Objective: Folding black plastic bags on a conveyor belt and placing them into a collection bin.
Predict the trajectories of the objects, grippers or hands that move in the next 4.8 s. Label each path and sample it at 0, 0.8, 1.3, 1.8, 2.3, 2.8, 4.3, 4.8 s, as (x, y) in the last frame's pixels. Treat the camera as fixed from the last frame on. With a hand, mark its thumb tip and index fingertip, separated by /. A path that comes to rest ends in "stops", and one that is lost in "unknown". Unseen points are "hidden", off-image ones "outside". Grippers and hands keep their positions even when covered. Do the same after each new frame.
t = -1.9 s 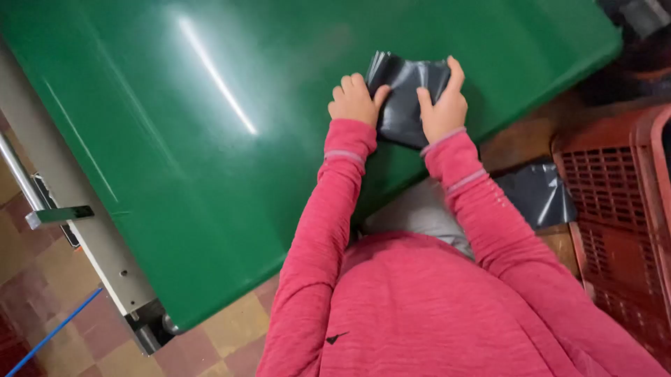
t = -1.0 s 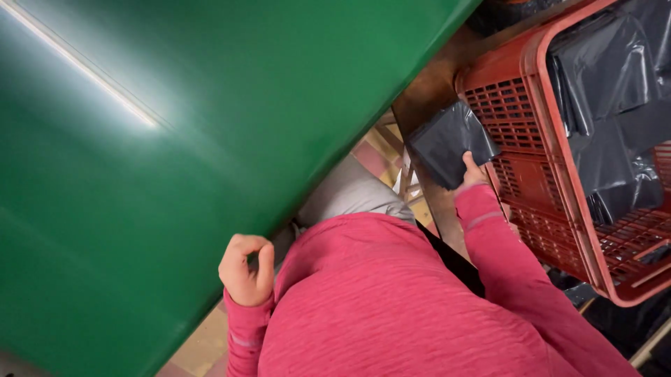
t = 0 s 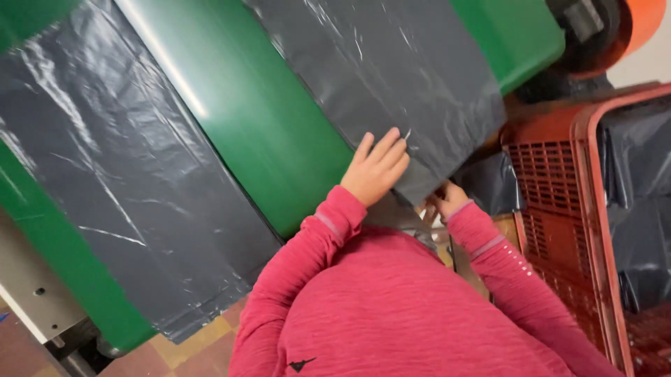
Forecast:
black plastic bag: (383, 79) (327, 41) (338, 31) (339, 34) (342, 68) (355, 98) (358, 131) (358, 131)
black plastic bag: (131, 173) (131, 173) (131, 173) (131, 173) (131, 173) (131, 173) (209, 158) (241, 143)
left hand: (395, 167)/(404, 154) (263, 17)/(257, 20) (286, 16)/(264, 1) (272, 30)/(306, 26) (301, 95)/(266, 68) (329, 86)/(333, 115) (184, 292)/(174, 283) (118, 159)/(107, 155)
right hand: (424, 195)/(423, 186) (402, 72)/(413, 52) outside outside (408, 88)/(396, 78) (364, 147)/(353, 138) (267, 243)/(251, 244) (238, 103)/(240, 94)

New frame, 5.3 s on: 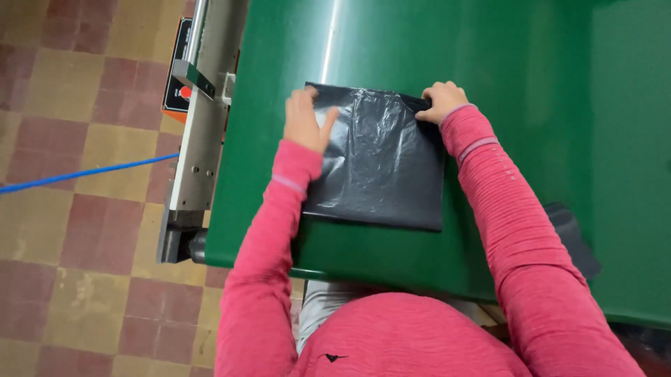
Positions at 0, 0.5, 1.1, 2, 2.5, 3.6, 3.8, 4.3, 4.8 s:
black plastic bag: (571, 239) (571, 239) (571, 239) (605, 261) (579, 246) (566, 357) (562, 349) hidden hidden
black plastic bag: (375, 157) (363, 182) (405, 220) (646, 276) (627, 265) outside (614, 373) outside outside
left hand: (335, 110)/(316, 93) (259, 149)/(298, 141) (370, 243)/(366, 240) (592, 240)/(578, 226) (577, 222)/(574, 195) (540, 323)/(551, 321) (520, 314)/(529, 311) (497, 309)/(514, 292) (483, 296)/(511, 274)
right hand: (419, 115)/(426, 96) (419, 214)/(412, 209) (374, 270)/(364, 256) (612, 272)/(652, 267) (602, 256)/outside outside (583, 370)/(569, 373) (532, 343)/(535, 354) (525, 287)/(523, 282)

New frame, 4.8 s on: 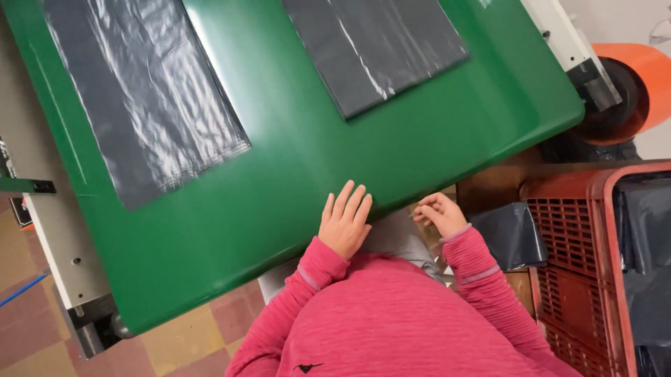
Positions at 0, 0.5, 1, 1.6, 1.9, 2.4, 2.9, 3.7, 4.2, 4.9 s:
black plastic bag: (375, 44) (407, 105) (383, 104) (395, 110) (398, 109) (393, 129) (393, 137) (426, 154) (411, 176) (411, 176)
black plastic bag: (147, 89) (147, 89) (147, 89) (147, 89) (147, 89) (147, 89) (147, 89) (147, 89) (192, 222) (199, 212)
left hand: (367, 228)/(369, 196) (406, 209)/(424, 192) (321, 76)/(311, 79) (328, 77)/(310, 72) (386, 117)/(370, 92) (297, 120)/(336, 116) (351, 179)/(353, 174) (387, 160)/(371, 148) (188, 311)/(181, 294) (181, 333)/(176, 322)
right hand: (424, 206)/(422, 203) (467, 202)/(495, 173) (448, 130)/(461, 112) (423, 60)/(428, 24) (411, 66)/(416, 43) (451, 142)/(446, 139) (419, 170)/(411, 144) (456, 179)/(465, 162) (289, 282)/(263, 258) (301, 286)/(290, 281)

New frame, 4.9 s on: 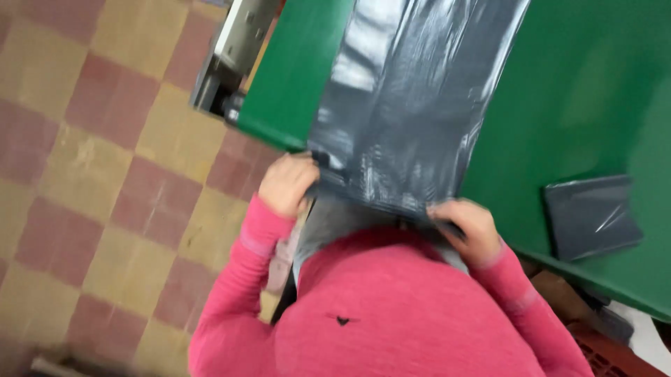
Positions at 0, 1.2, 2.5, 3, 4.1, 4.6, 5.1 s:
black plastic bag: (591, 217) (591, 217) (591, 217) (591, 217) outside (570, 334) (565, 323)
black plastic bag: (414, 94) (407, 88) (439, 112) (490, 152) outside (602, 343) (589, 329)
left hand: (307, 187)/(316, 175) (350, 48)/(376, 72) (414, 96)/(398, 95) (477, 138)/(467, 128) outside (643, 316)/(657, 308) (600, 298)/(611, 291)
right hand: (437, 225)/(435, 215) (443, 54)/(445, 42) (446, 142)/(446, 144) (473, 177)/(486, 165) outside (588, 361)/(594, 363) (579, 353)/(575, 363)

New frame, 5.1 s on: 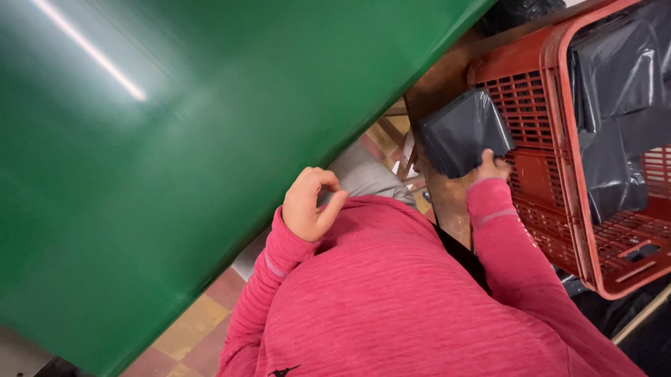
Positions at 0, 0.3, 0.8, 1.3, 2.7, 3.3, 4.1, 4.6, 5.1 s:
black plastic bag: (467, 132) (456, 146) stops
black plastic bag: hidden hidden (246, 32) (250, 54) (230, 37) (240, 52) (301, 64) (266, 119) (266, 119)
black plastic bag: hidden (20, 201) (20, 201) (20, 201) (20, 201) (20, 201) (20, 201) (20, 201) (96, 242)
left hand: (343, 192)/(335, 185) (325, 201)/(316, 186) (308, 181)/(284, 146) (273, 177)/(276, 151) (129, 48)/(174, 31) (226, 129)/(194, 102) (266, 56)/(255, 61) (205, 246)/(172, 233) (138, 323)/(134, 322)
right hand: (486, 151)/(497, 157) (425, 140)/(442, 117) (413, 150)/(427, 117) (369, 109)/(372, 77) outside (315, 56)/(299, 42) (333, 82)/(323, 74) (255, 209)/(230, 189) (223, 256)/(174, 258)

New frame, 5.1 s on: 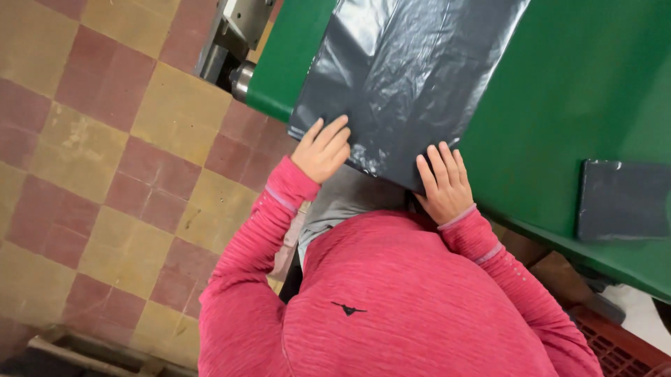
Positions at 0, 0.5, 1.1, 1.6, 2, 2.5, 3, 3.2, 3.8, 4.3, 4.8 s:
black plastic bag: (624, 200) (624, 200) (624, 200) (624, 200) (624, 200) (624, 200) (624, 200) (624, 200) outside (669, 223) (592, 360)
black plastic bag: (404, 79) (462, 75) (418, 90) (419, 92) (412, 111) (436, 131) (454, 124) (455, 122) (651, 202) (612, 204) (604, 363)
left hand: (342, 150)/(343, 147) (343, 183)/(349, 170) (401, 2)/outside (412, 35)/(403, 36) (338, 52)/(369, 62) (392, 176)/(387, 167) (448, 96)/(433, 93) (462, 90)/(449, 81) outside (641, 179)/(657, 163) outside
right hand: (417, 192)/(419, 156) (473, 226)/(471, 215) (499, 33)/(512, 16) (477, 46)/(483, 29) (470, 148)/(468, 138) (399, 177)/(398, 157) (479, 146)/(472, 133) (476, 145)/(472, 140) outside outside (590, 373)/outside

